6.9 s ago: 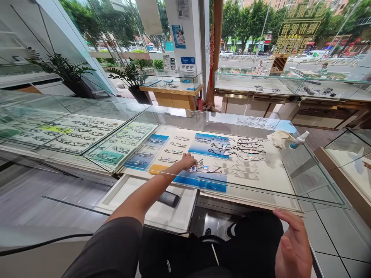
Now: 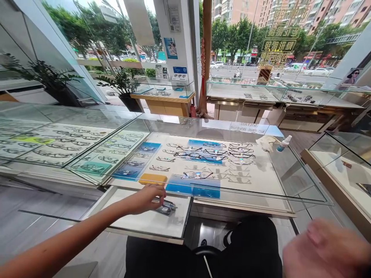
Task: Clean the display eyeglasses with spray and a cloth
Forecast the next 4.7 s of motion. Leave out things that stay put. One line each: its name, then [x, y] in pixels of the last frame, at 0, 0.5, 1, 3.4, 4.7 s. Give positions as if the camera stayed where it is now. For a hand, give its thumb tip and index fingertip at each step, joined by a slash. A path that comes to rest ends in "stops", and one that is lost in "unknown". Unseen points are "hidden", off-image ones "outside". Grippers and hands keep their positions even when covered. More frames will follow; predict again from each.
thin dark-framed eyeglasses: [166, 159] [166, 159] hidden [165, 167] [165, 146]
left hand: [161, 204]/[160, 207] [179, 148]/[179, 149] [190, 141]/[191, 141] [163, 169]/[163, 170] [157, 147]/[158, 152]

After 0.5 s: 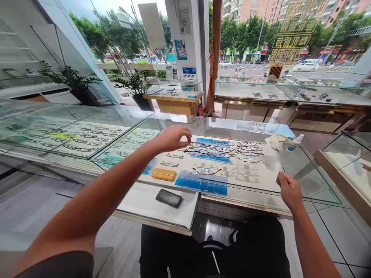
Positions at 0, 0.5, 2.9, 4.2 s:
thin dark-framed eyeglasses: [175, 156] hidden [174, 163] [176, 143]
left hand: [190, 143]/[189, 145] [199, 138]/[199, 138] [173, 164]/[173, 165] [169, 143]/[169, 147]
right hand: [281, 173]/[283, 186] [280, 173]/[286, 187] [274, 181]/[280, 189] [270, 178]/[275, 187]

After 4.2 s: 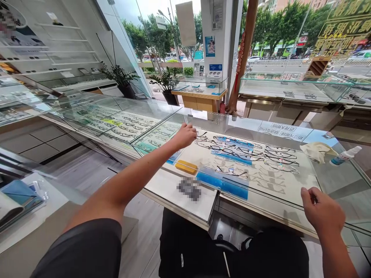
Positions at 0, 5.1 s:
left hand: [194, 137]/[194, 141] [199, 132]/[199, 135]
right hand: [304, 191]/[309, 202] [335, 197]/[341, 185]

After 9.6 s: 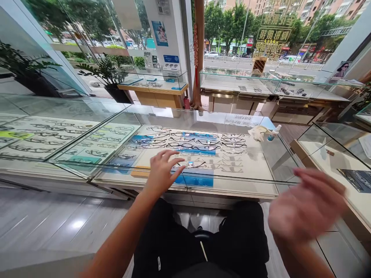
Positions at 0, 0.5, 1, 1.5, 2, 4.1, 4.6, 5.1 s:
small white spray bottle: [274, 134] [274, 134] [269, 127] [208, 131] [223, 138] [191, 116] [193, 119] [193, 118]
thin-framed eyeglasses with tag: [233, 151] [233, 151] [233, 151] [235, 151] [236, 150] [201, 124] [205, 127] [208, 126]
left hand: [184, 167]/[183, 164] [191, 158]/[191, 161] [197, 147]/[198, 145] [216, 131]/[217, 132] [229, 140]/[222, 145] [203, 125]/[198, 123] [206, 128]/[203, 127] [207, 126]/[205, 126]
right hand: [275, 174]/[270, 163] [275, 133]/[284, 130] [260, 128]/[262, 130] [215, 149]/[219, 140] [236, 151]/[232, 150] unknown

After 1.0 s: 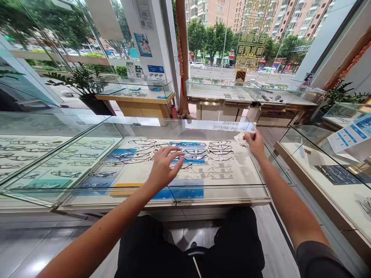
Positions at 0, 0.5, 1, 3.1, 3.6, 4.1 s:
small white spray bottle: [253, 132] [194, 141] [210, 146] [176, 127] [178, 129] [178, 129]
thin-framed eyeglasses with tag: [221, 158] [223, 157] [225, 156] [187, 133] [192, 136] [194, 135]
left hand: [184, 157]/[186, 155] [202, 140]/[204, 141] [216, 148]/[210, 153] [189, 134]/[185, 133] [192, 138]/[190, 136] [193, 136]/[192, 135]
right hand: [245, 134]/[248, 136] [202, 158]/[206, 149] [224, 158]/[221, 157] unknown

